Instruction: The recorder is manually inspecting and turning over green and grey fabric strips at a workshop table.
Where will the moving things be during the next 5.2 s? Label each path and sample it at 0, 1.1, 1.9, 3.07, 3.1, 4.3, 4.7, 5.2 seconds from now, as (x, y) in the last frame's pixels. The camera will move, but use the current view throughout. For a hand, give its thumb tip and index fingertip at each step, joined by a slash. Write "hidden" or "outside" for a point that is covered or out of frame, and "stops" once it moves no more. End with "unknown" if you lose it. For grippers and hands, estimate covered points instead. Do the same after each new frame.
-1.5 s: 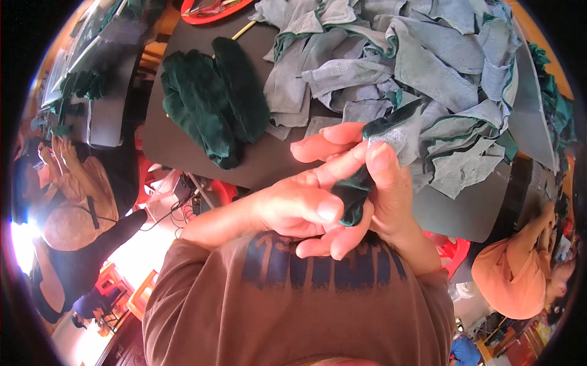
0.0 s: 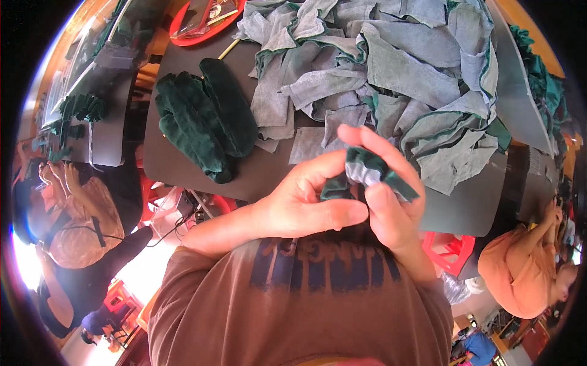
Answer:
green velvet strip with grey backing: (365, 172) (341, 181) (336, 186) (341, 165) (341, 165) (340, 162) (339, 188) (348, 169)
left hand: (356, 216)/(377, 179) (341, 204)/(353, 191) (329, 201)/(339, 183) (318, 169)/(339, 153) (317, 168)/(338, 152) (322, 174)/(332, 148) (324, 189)/(324, 154) (327, 161)/(332, 151)
right hand: (368, 189)/(368, 129) (354, 185)/(341, 158) (349, 193)/(358, 176) (346, 181)/(359, 173) (344, 183)/(357, 174) (345, 174)/(355, 152) (352, 185)/(371, 169) (351, 176)/(361, 148)

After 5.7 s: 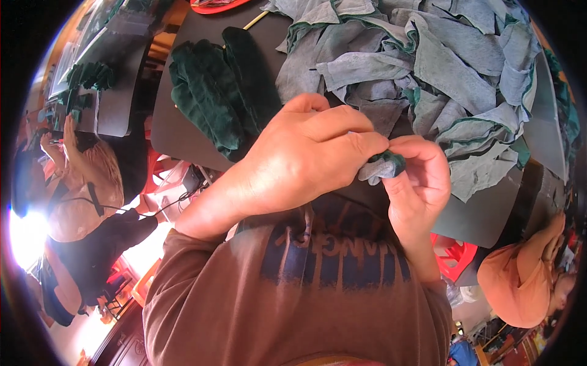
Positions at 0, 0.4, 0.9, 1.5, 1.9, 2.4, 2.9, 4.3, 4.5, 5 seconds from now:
green velvet strip with grey backing: (382, 167) (370, 155) (363, 142) (362, 138) (361, 134) (374, 155) (383, 168) (337, 155) (351, 151) (341, 148)
left hand: (351, 157)/(377, 142) (340, 139)/(355, 134) (335, 138)/(346, 125) (332, 137)/(342, 128) (332, 137)/(341, 129) (288, 130)/(307, 120) (350, 196)/(360, 116) (317, 171)/(317, 121) (305, 157)/(302, 123) (321, 160)/(322, 154)
right hand: (385, 168)/(394, 150) (378, 169)/(390, 142) (353, 173)/(352, 136) (360, 162)/(357, 126) (364, 158)/(352, 146) (432, 163)/(412, 184) (436, 172)/(393, 180) (354, 167)/(354, 138) (362, 158)/(365, 146) (358, 158)/(371, 132)

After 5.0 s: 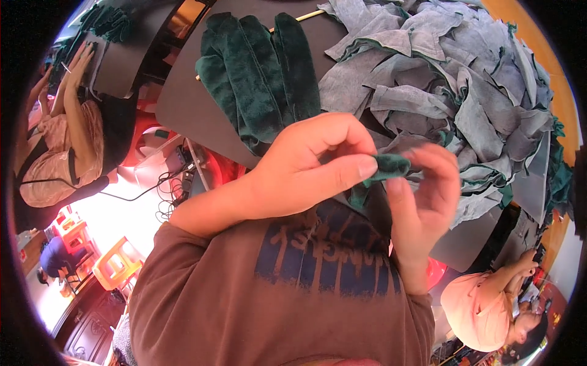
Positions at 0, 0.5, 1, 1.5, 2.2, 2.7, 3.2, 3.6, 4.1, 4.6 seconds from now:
green velvet strip with grey backing: (385, 169) (394, 170) (399, 183) (388, 191) (351, 175) (270, 97) (266, 100) (252, 93) stops
grey fabric strip with green inside: (404, 143) (404, 143) (404, 143) (404, 143) (404, 143) (404, 143) (404, 143) (404, 143) (405, 125) (390, 160)
left hand: (366, 176)/(365, 170) (369, 176)/(372, 171) (381, 183)/(378, 175) (376, 178)/(371, 180) (342, 205)/(342, 167) (292, 93)/(287, 45) (296, 94)/(294, 62) (284, 78)/(282, 47) (377, 163)/(394, 142) (369, 160)/(375, 146)
right hand: (389, 179)/(408, 160) (387, 184)/(391, 180) (381, 195)/(394, 196) (392, 197)/(395, 197) (348, 209)/(354, 172) (347, 242)/(348, 208) outside outside outside (428, 328)/(435, 324)

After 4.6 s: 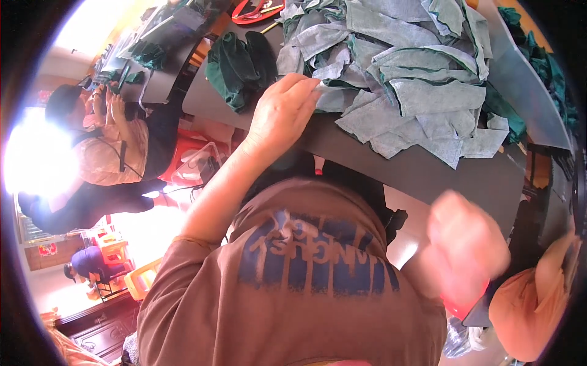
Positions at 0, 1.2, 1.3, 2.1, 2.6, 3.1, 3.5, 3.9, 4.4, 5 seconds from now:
grey fabric strip with green inside: (332, 93) (313, 154) (341, 149) (309, 111) (303, 121) (310, 113) (294, 108) (303, 101) (300, 108) (306, 110)
left hand: (314, 98)/(315, 86) (278, 176)/(267, 159) (306, 183)/(302, 152) (310, 139)/(303, 136) (298, 123)/(298, 133) (304, 144)/(308, 127) (260, 159)/(313, 130) (255, 145)/(315, 129) (248, 137)/(311, 120) (263, 140)/(324, 144)
right hand: (429, 274)/(436, 260) (345, 147)/(354, 146) (343, 140)/(351, 139) (314, 146)/(322, 136) (321, 140)/(325, 136) (320, 139)/(326, 137) (303, 158)/(308, 150) (326, 115)/(328, 96) (300, 132)/(299, 140) (329, 107)/(314, 103)

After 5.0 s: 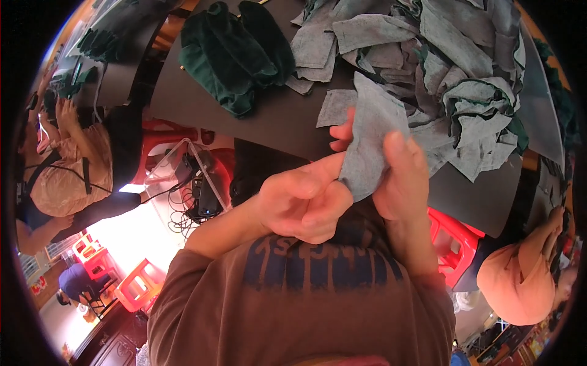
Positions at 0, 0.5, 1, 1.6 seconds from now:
grey fabric strip with green inside: (371, 139) (354, 142) (353, 169) (354, 179)
left hand: (310, 177)/(375, 172) (298, 170)/(341, 161) (336, 183)/(342, 184) (324, 192)/(319, 211)
right hand: (398, 137)/(356, 113) (337, 160)/(313, 130) (342, 183)/(333, 150) (330, 183)/(313, 153)

